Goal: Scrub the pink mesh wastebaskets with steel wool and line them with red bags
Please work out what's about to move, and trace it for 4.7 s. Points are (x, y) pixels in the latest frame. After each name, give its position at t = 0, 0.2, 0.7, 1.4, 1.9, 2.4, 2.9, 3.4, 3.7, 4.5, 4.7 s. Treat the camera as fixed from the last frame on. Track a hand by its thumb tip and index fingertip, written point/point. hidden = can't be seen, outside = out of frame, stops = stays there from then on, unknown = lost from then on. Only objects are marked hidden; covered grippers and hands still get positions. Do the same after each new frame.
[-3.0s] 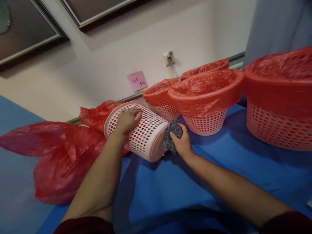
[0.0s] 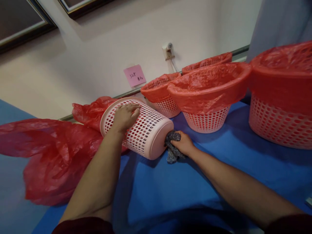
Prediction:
gray steel wool scrubber: (173, 145) (174, 137) (173, 136) (165, 133) (161, 162) (163, 157) (175, 137) (174, 134) (173, 132) (171, 133) (160, 139)
right hand: (172, 141)/(173, 134) (174, 135)/(176, 127) (173, 137)/(173, 127) (166, 144)/(162, 130) (167, 172)/(158, 163) (167, 166)/(161, 158) (175, 138)/(175, 129) (174, 132)/(176, 122) (171, 136)/(171, 124) (171, 135)/(171, 123) (163, 152)/(157, 139)

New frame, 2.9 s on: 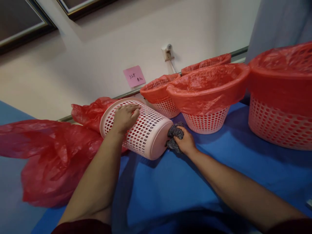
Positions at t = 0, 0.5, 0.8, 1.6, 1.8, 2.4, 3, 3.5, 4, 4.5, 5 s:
gray steel wool scrubber: (174, 138) (174, 135) (172, 133) (171, 134) (159, 141) (160, 159) (173, 143) (174, 138) (159, 143) (160, 154) (168, 152)
right hand: (174, 139)/(174, 129) (173, 132)/(175, 123) (170, 137)/(170, 125) (171, 136)/(170, 124) (162, 153)/(156, 141) (165, 169)/(158, 159) (172, 142)/(171, 134) (172, 136)/(173, 127) (162, 155)/(155, 145) (164, 167)/(156, 156) (169, 154)/(166, 144)

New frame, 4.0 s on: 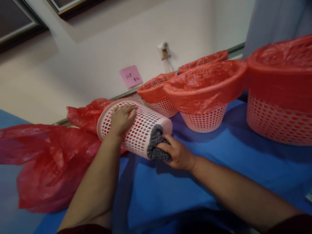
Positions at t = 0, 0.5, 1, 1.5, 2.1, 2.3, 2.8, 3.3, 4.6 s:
gray steel wool scrubber: (157, 144) (159, 154) (167, 152) (164, 140) (170, 139) (168, 137) (170, 138) (169, 136) (165, 158)
right hand: (161, 156)/(153, 146) (163, 168)/(155, 157) (168, 154)/(166, 144) (166, 148)/(162, 138) (170, 141)/(170, 130) (168, 142)/(167, 131) (168, 140)/(170, 128) (169, 136)/(173, 124) (166, 159)/(164, 149)

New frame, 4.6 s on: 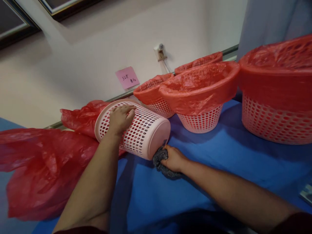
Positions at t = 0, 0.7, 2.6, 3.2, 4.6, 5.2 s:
gray steel wool scrubber: (162, 161) (170, 143) (151, 152) (156, 160) (169, 137) (164, 133)
right hand: (163, 161)/(162, 151) (168, 139)/(169, 132) (154, 163)/(147, 152) (157, 164)/(153, 154) (168, 137)/(167, 128) (165, 136)/(168, 122)

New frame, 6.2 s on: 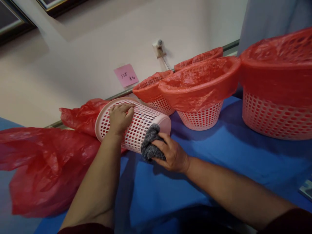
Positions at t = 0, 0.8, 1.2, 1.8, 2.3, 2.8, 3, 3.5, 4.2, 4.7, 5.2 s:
gray steel wool scrubber: (152, 144) (163, 162) (170, 135) (168, 131) (152, 141) (156, 155) (162, 162) (170, 134) (171, 137) (171, 134) (164, 130)
right hand: (154, 152)/(152, 138) (161, 157)/(161, 150) (169, 133)/(169, 126) (168, 132)/(167, 123) (159, 150)/(152, 140) (158, 161)/(154, 152) (161, 159)/(160, 151) (169, 133)/(169, 125) (170, 132)/(169, 124) (169, 131)/(169, 122) (165, 136)/(164, 125)

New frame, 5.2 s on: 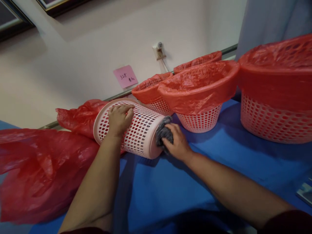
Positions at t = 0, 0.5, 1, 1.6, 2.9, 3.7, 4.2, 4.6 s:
gray steel wool scrubber: (164, 132) (160, 167) (171, 134) (167, 133) (164, 164) (168, 132) (157, 158) (165, 146)
right hand: (164, 138)/(164, 127) (160, 165)/(157, 156) (171, 134)/(172, 126) (167, 135)/(166, 124) (162, 158)/(161, 150) (168, 134)/(167, 123) (161, 163)/(156, 154) (166, 145)/(163, 137)

